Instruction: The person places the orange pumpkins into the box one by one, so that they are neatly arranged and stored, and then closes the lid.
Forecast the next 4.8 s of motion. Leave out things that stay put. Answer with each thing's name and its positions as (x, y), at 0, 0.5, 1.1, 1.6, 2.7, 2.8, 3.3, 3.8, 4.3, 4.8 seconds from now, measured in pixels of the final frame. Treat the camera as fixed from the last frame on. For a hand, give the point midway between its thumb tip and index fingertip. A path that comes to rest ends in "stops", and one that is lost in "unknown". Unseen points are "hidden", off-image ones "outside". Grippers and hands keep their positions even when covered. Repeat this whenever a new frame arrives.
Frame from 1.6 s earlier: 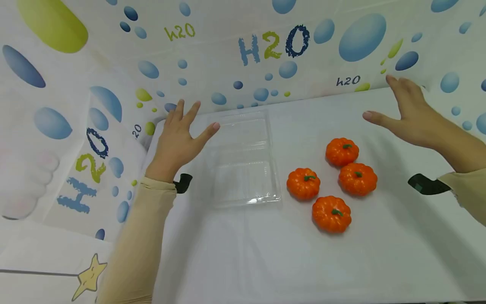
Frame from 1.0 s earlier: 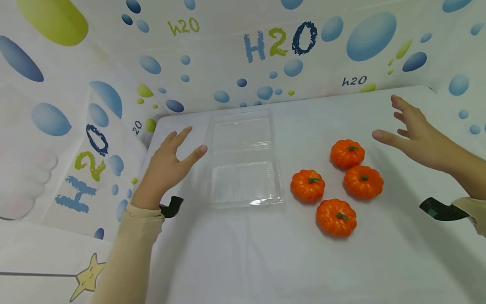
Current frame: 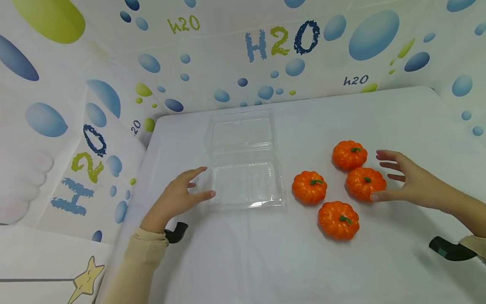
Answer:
small orange pumpkin: (365, 184) (365, 184) (366, 184) (363, 176) (243, 145) (236, 143) (225, 156) (226, 170) stops
right hand: (368, 173) (362, 185) (361, 185) (358, 177) (246, 140) (239, 139) (224, 153) (223, 166) stops

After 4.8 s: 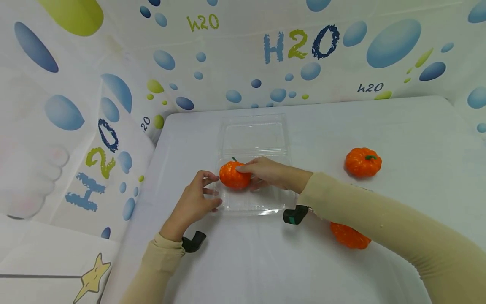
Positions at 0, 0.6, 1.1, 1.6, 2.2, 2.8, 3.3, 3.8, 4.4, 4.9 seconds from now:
small orange pumpkin: (323, 195) (323, 195) (323, 195) (323, 195) (323, 195) (323, 195) (323, 195) (325, 191) (326, 188) (320, 172)
right hand: (235, 171) (239, 166) (262, 154) (298, 143) (320, 140) (315, 167) (317, 183) (318, 189) (319, 186) (316, 169)

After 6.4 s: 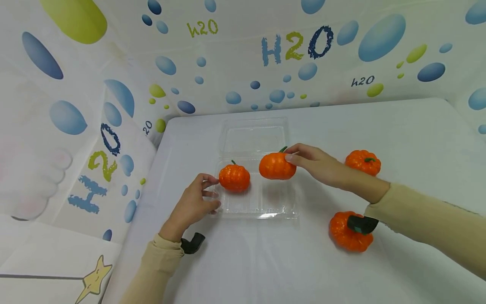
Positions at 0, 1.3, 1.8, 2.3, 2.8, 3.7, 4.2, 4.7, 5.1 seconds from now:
small orange pumpkin: (277, 166) (267, 176) (266, 175) (267, 175) (269, 173) stops
right hand: (279, 157) (267, 169) (267, 168) (269, 167) (271, 163) (309, 151) (347, 148) (355, 175) (353, 198)

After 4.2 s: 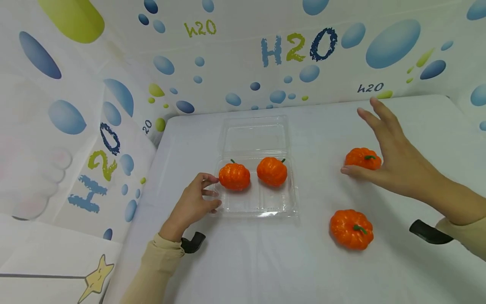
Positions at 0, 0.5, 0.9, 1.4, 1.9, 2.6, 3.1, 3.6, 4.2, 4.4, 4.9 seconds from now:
small orange pumpkin: (352, 230) (352, 230) (352, 230) (352, 230) (352, 230) (345, 234) (320, 229) (283, 218) (254, 184) (248, 178) (243, 188)
right hand: (347, 145) (355, 172) (353, 196) (348, 225) (346, 232) (341, 233) (319, 225) (284, 211) (257, 178) (254, 173) (247, 183)

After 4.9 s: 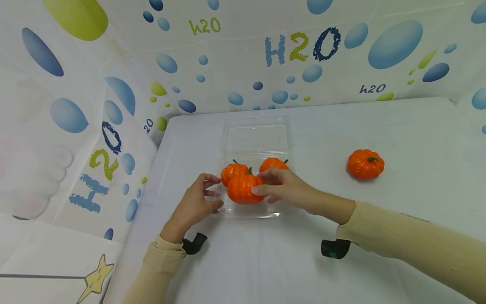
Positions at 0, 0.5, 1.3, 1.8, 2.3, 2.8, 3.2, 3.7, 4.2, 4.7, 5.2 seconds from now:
small orange pumpkin: (246, 188) (243, 196) (240, 200) stops
right hand: (250, 184) (245, 192) (240, 198) (240, 198) (249, 198) (270, 198) (309, 177) (362, 142) (371, 144) (361, 161) (358, 167)

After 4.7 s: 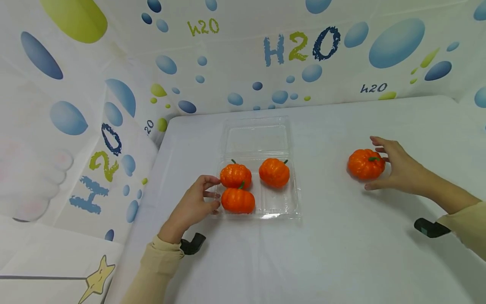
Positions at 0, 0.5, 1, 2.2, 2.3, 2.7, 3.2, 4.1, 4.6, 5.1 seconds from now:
small orange pumpkin: (366, 165) (366, 164) (346, 172) (294, 182) (292, 183) (280, 191) (277, 198) (276, 200) stops
right hand: (361, 161) (359, 167) (343, 171) (299, 178) (298, 179) (284, 187) (276, 196) (273, 198) (274, 198) (278, 196)

